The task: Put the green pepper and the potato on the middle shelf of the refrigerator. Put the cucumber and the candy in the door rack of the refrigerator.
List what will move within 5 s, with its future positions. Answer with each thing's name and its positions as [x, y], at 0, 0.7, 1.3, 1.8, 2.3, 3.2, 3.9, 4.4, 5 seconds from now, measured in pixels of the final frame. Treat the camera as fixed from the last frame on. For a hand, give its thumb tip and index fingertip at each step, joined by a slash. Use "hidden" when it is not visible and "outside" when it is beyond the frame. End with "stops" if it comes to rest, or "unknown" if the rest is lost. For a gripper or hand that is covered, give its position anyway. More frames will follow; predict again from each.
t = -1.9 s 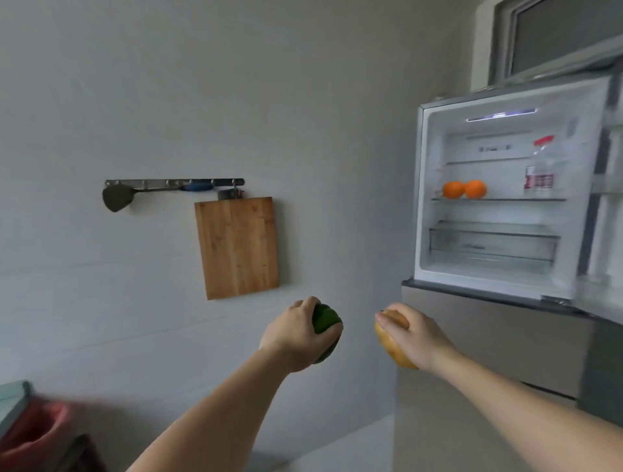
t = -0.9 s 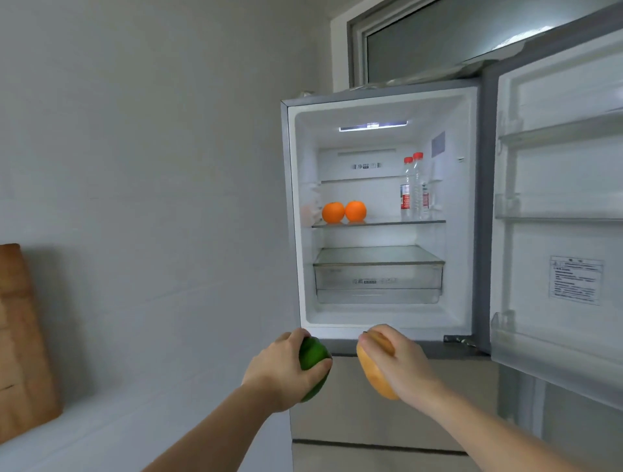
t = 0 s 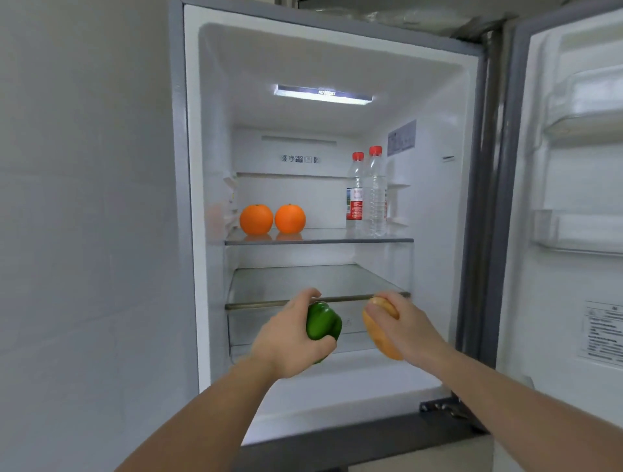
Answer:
green bell pepper: [322, 326] [336, 275] [344, 273] [337, 268] [331, 269] [331, 269] hidden hidden hidden
yellow potato: [381, 328] [363, 273] [360, 274] [355, 267] [362, 269] [362, 269] [362, 269] hidden hidden
left hand: [334, 339]/[322, 291] [345, 277]/[337, 254] [349, 275]/[346, 257] [346, 269]/[339, 253] [347, 270]/[335, 250] [347, 312]/[344, 282] unknown
right hand: [367, 303]/[367, 300] [350, 274]/[360, 259] [356, 277]/[361, 258] [356, 271]/[357, 253] [356, 271]/[362, 250] [371, 315]/[376, 278] unknown

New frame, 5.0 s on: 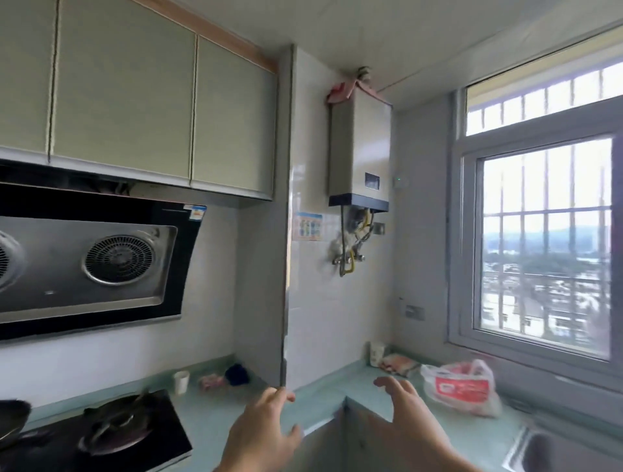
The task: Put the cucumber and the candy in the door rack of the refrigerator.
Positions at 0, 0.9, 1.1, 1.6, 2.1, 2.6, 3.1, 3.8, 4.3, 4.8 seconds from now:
left hand: [304, 416]/[302, 390] [449, 424]/[440, 400] [440, 406]/[432, 386] [406, 368]/[404, 355] [408, 351]/[407, 342] [426, 348]/[425, 342] [444, 364]/[447, 360] [457, 393]/[449, 388] [454, 396]/[457, 391] [454, 396]/[453, 393]
right hand: [367, 410]/[370, 376] [518, 438]/[516, 406] [502, 418]/[501, 392] [459, 376]/[463, 361] [461, 365]/[467, 357] [466, 361]/[473, 357] [458, 361]/[464, 362] [477, 393]/[476, 388] [480, 395]/[478, 394] [464, 394]/[470, 398]

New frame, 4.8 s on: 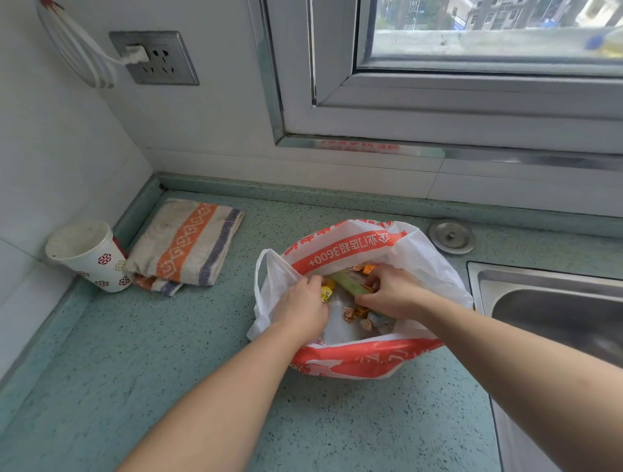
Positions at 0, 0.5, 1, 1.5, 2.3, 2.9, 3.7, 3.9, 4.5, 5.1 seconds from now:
long pale green cucumber: [354, 286] [362, 289] [379, 323] [525, 313] hidden hidden hidden hidden hidden hidden
yellow wrapped candy: [326, 290] [316, 301] [309, 273] [309, 272] hidden hidden hidden hidden hidden hidden
left hand: [330, 298]/[323, 279] [314, 306]/[313, 293] [308, 284]/[307, 259] [322, 267]/[326, 255] unknown
right hand: [355, 296]/[367, 294] [359, 293]/[358, 284] [387, 321]/[377, 330] [455, 255]/[450, 272] unknown

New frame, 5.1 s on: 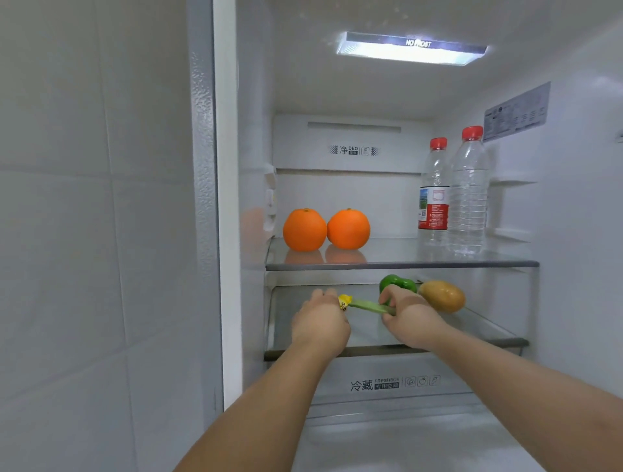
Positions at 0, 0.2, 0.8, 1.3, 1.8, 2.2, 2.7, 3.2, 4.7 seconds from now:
yellow wrapped candy: [344, 302] [346, 306] [355, 311] [478, 351] outside outside outside outside hidden
left hand: [336, 308]/[336, 302] [336, 313]/[338, 302] [348, 312]/[348, 301] [471, 348]/[466, 326] outside outside outside outside unknown
right hand: [384, 313]/[382, 306] [382, 311]/[383, 306] [378, 308]/[374, 300] [521, 375]/[502, 340] unknown

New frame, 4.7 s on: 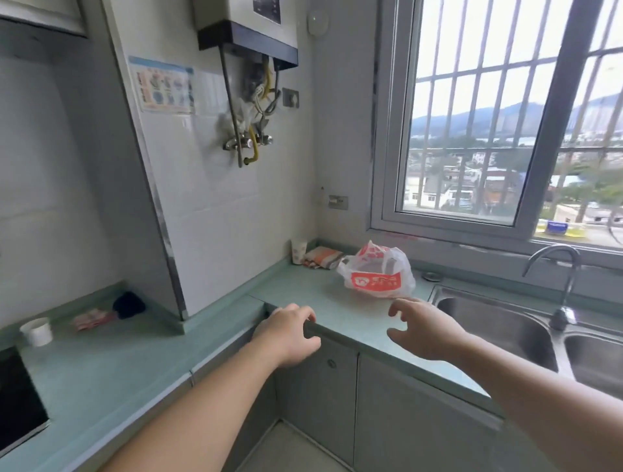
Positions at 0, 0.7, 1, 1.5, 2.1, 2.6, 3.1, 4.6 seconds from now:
gold wrapped candy: hidden hidden [387, 279] [387, 279] [387, 279] [385, 282] [383, 266] [618, 353]
light blue wrapped candy: hidden hidden hidden hidden [391, 282] [396, 283] [394, 262] outside
left hand: [319, 334]/[317, 317] [359, 265]/[357, 260] [357, 261]/[356, 258] [366, 269]/[372, 270] [388, 284]/[394, 281] [380, 283]/[389, 277] [380, 263]/[378, 267] outside
right hand: [387, 328]/[388, 312] [397, 262]/[397, 260] [394, 257]/[387, 257] [383, 274]/[376, 273] [393, 283]/[389, 280] [394, 283]/[394, 282] [389, 261]/[389, 260] outside

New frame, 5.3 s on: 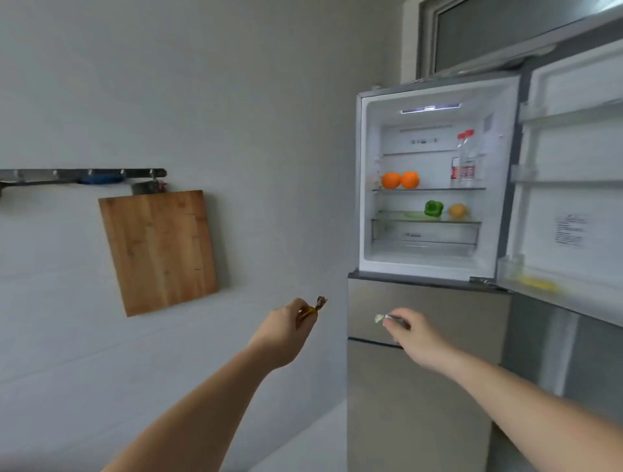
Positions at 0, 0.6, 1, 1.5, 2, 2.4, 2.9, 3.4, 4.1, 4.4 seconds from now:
gold wrapped candy: [310, 310] [381, 269] [439, 258] [528, 243] [549, 263] [550, 275] [547, 278] [547, 278] [547, 278] hidden
light blue wrapped candy: [391, 319] [441, 276] [493, 272] [575, 250] [583, 276] [589, 286] [584, 295] [584, 295] [584, 295] hidden
left hand: [313, 312]/[310, 319] [386, 272]/[385, 276] [441, 261]/[439, 265] [528, 244]/[535, 246] [548, 267]/[548, 272] [539, 273]/[550, 281] [549, 259]/[560, 261] [523, 260]/[528, 260] [381, 274]/[380, 261] [321, 286]/[316, 271]
right hand: [384, 321]/[387, 332] [437, 273]/[435, 282] [489, 268]/[486, 274] [569, 251]/[572, 249] [584, 280]/[584, 277] [591, 291]/[594, 291] [596, 275]/[592, 278] [560, 260]/[559, 254] [423, 274]/[424, 259] [358, 281]/[357, 265]

